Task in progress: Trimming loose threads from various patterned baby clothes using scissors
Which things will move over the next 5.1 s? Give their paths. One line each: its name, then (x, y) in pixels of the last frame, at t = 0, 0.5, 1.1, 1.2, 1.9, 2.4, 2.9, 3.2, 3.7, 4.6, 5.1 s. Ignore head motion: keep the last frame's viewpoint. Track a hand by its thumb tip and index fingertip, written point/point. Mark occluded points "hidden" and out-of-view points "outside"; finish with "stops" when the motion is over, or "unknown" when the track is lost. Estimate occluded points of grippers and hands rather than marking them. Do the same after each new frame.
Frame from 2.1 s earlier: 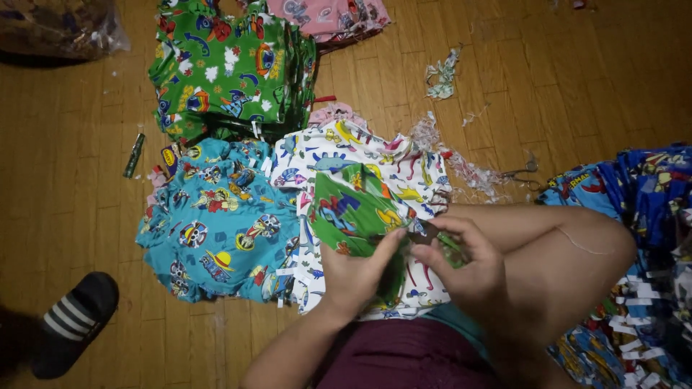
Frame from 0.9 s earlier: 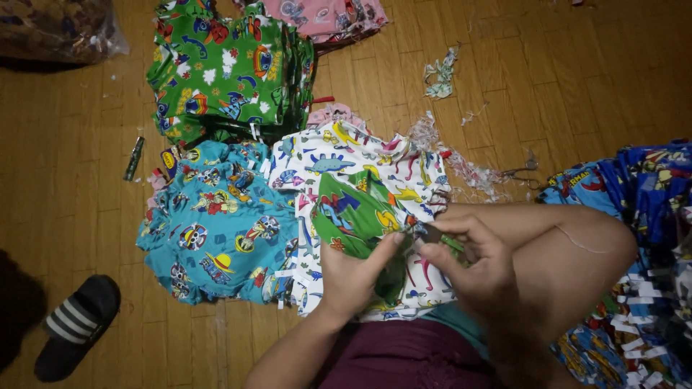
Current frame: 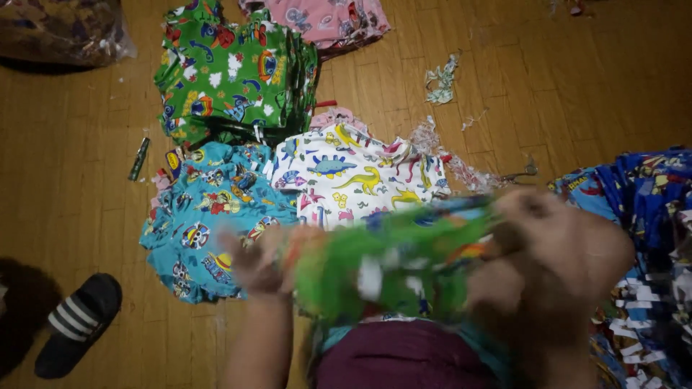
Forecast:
green cartoon-print baby shirt: (384, 265) (387, 275) (398, 252) (400, 248) (373, 229) (370, 227) (370, 228) (374, 231) (370, 228) (379, 227) (472, 220)
green-handled thread snips: (514, 221) (454, 221) (463, 220) (476, 227) (445, 225) (442, 247) (444, 248) (440, 249) (440, 249) (462, 242) (469, 217)
left hand: (230, 238)/(296, 275) (373, 235)/(392, 232) (383, 243)/(385, 233) (388, 246)/(376, 229) (394, 241)/(380, 218) (391, 242)/(377, 243) (395, 245)/(381, 237) (398, 247)/(389, 235) (392, 245)/(375, 250) (404, 251)/(387, 242) (319, 245)/(310, 232)
right hand: (500, 233)/(491, 214) (427, 252)/(425, 223) (433, 230)/(435, 210) (453, 226)/(451, 205) (428, 235)/(427, 198) (422, 259)/(428, 234) (425, 258)/(428, 238) (422, 261)/(427, 238) (421, 262)/(426, 238) (437, 260)/(440, 231) unknown

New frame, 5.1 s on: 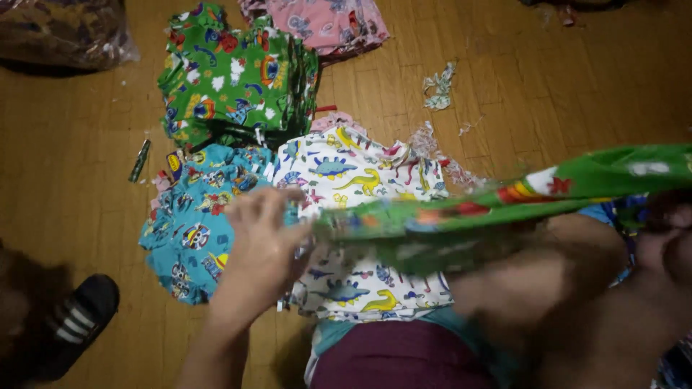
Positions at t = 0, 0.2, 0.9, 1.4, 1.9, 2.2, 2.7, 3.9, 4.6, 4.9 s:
green cartoon-print baby shirt: (476, 216) (470, 190) (357, 167) (371, 163) (364, 163) (362, 161) (365, 160) (367, 160) (360, 168) (363, 173)
green-handled thread snips: (471, 215) (473, 208) (479, 188) (466, 181) (425, 185) (404, 192) (405, 195) (411, 203) (453, 204) (457, 195)
left hand: (323, 240)/(315, 226) (297, 222)/(282, 211) (289, 166)/(289, 162) (342, 145)/(339, 142) (334, 148)/(330, 145) (360, 164)/(356, 159) (366, 176)/(355, 138) (370, 172)/(348, 144) (383, 224)/(389, 207) (384, 207)/(385, 208)

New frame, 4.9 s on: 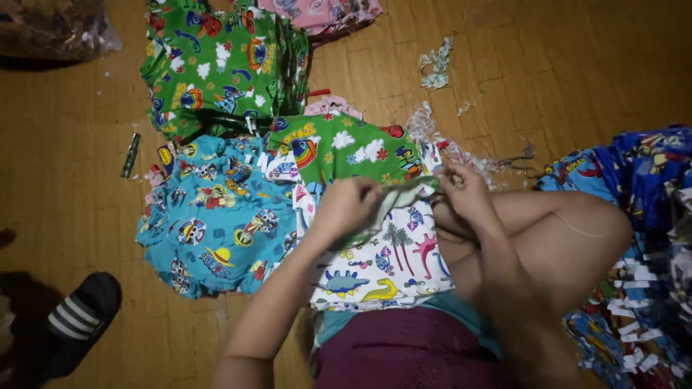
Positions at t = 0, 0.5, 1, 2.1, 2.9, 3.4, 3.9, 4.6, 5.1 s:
green cartoon-print baby shirt: (357, 162) (358, 178) (332, 218) (340, 192) (316, 179) (304, 204) (278, 206) (336, 200) (333, 195)
green-handled thread snips: (454, 179) (436, 149) hidden (399, 196) (409, 212) hidden hidden (418, 245) (424, 205)
left hand: (379, 197)/(380, 197) (342, 155)/(346, 158) (364, 302)/(345, 303) (350, 204)/(302, 178) (341, 213)/(297, 208) (321, 250)/(249, 209) (305, 256)/(223, 216) (358, 207)/(287, 186) (349, 202)/(262, 178)
right hand: (433, 182)/(438, 172) (421, 155)/(427, 143) (382, 156)/(370, 129) (391, 209)/(389, 188) (398, 218)/(391, 189) (347, 164)/(311, 155) (305, 190)/(275, 159) (397, 247)/(405, 241) (404, 221)/(406, 188)

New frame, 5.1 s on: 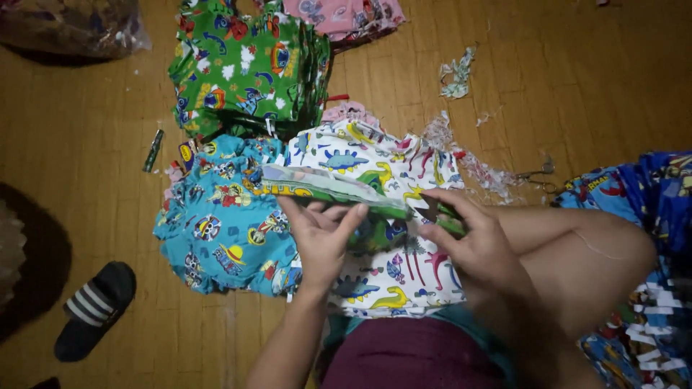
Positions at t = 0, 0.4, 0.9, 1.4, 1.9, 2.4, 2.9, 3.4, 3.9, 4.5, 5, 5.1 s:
green-handled thread snips: (441, 219) (423, 224) (427, 228) (429, 226) (429, 229) (429, 228) (436, 225) (433, 226) (444, 223) (445, 238) (432, 232) (432, 232)
left hand: (364, 211)/(278, 182) (382, 229)/(325, 189) (393, 228)/(345, 208) (384, 233)/(320, 195) (389, 230)/(321, 194) (400, 235)/(346, 217) (396, 229)/(354, 208) (407, 236)/(356, 213) (415, 234)/(360, 216) (394, 230)/(336, 211) (398, 232)/(346, 219) (400, 231)/(347, 216)
right hand: (419, 234)/(423, 200) (405, 237)/(405, 209) (404, 234)/(405, 221) (410, 230)/(410, 223) (409, 235)/(411, 220) (406, 239)/(410, 222) (419, 236)/(419, 220) (416, 239)/(417, 223) (415, 247)/(419, 212) (420, 245)/(419, 233) (421, 240)/(421, 222) (420, 241)/(420, 222)

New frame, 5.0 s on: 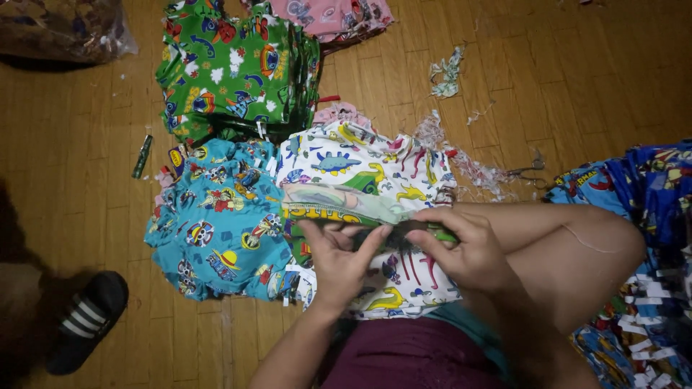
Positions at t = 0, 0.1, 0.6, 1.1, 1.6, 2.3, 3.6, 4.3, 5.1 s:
green-handled thread snips: (424, 230) (424, 230) (423, 229) (442, 234) (427, 231) stops
left hand: (390, 231)/(338, 220) (392, 230)/(339, 217) (398, 238)/(358, 221) (380, 228)/(322, 205) (386, 230)/(333, 219) (391, 237)/(349, 218) (390, 238)/(347, 216) (393, 235)/(342, 216) (394, 235)/(358, 217)
right hand: (413, 239)/(413, 221) (412, 240)/(412, 221) (406, 236)/(407, 223) (417, 241)/(417, 235) (414, 244)/(414, 221) (404, 241)/(407, 221) stops

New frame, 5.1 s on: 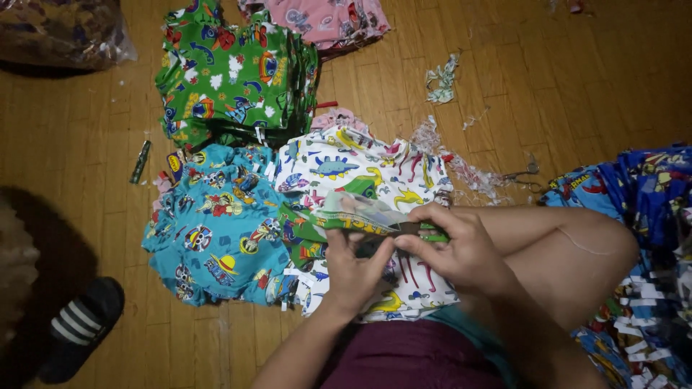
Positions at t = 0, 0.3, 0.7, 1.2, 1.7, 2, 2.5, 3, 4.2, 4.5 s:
green-handled thread snips: (419, 230) (417, 230) (417, 231) (431, 229) (472, 241) (464, 238) (422, 230) (412, 233) (424, 227) (418, 231)
left hand: (391, 235)/(356, 217) (391, 234)/(353, 213) (385, 236)/(355, 224) (399, 236)/(355, 218) (350, 229)/(289, 197) (366, 233)/(314, 193) (388, 237)/(352, 216) (380, 243)/(355, 225) (381, 236)/(342, 216) (382, 240)/(351, 214)
right hand: (400, 243)/(405, 225) (398, 246)/(405, 224) (396, 246)/(405, 223) (400, 246)/(405, 219) (426, 262)/(431, 248) (433, 251)/(437, 239) (406, 247)/(405, 216) (392, 248)/(396, 225) (406, 248)/(406, 213) (398, 244)/(399, 221)

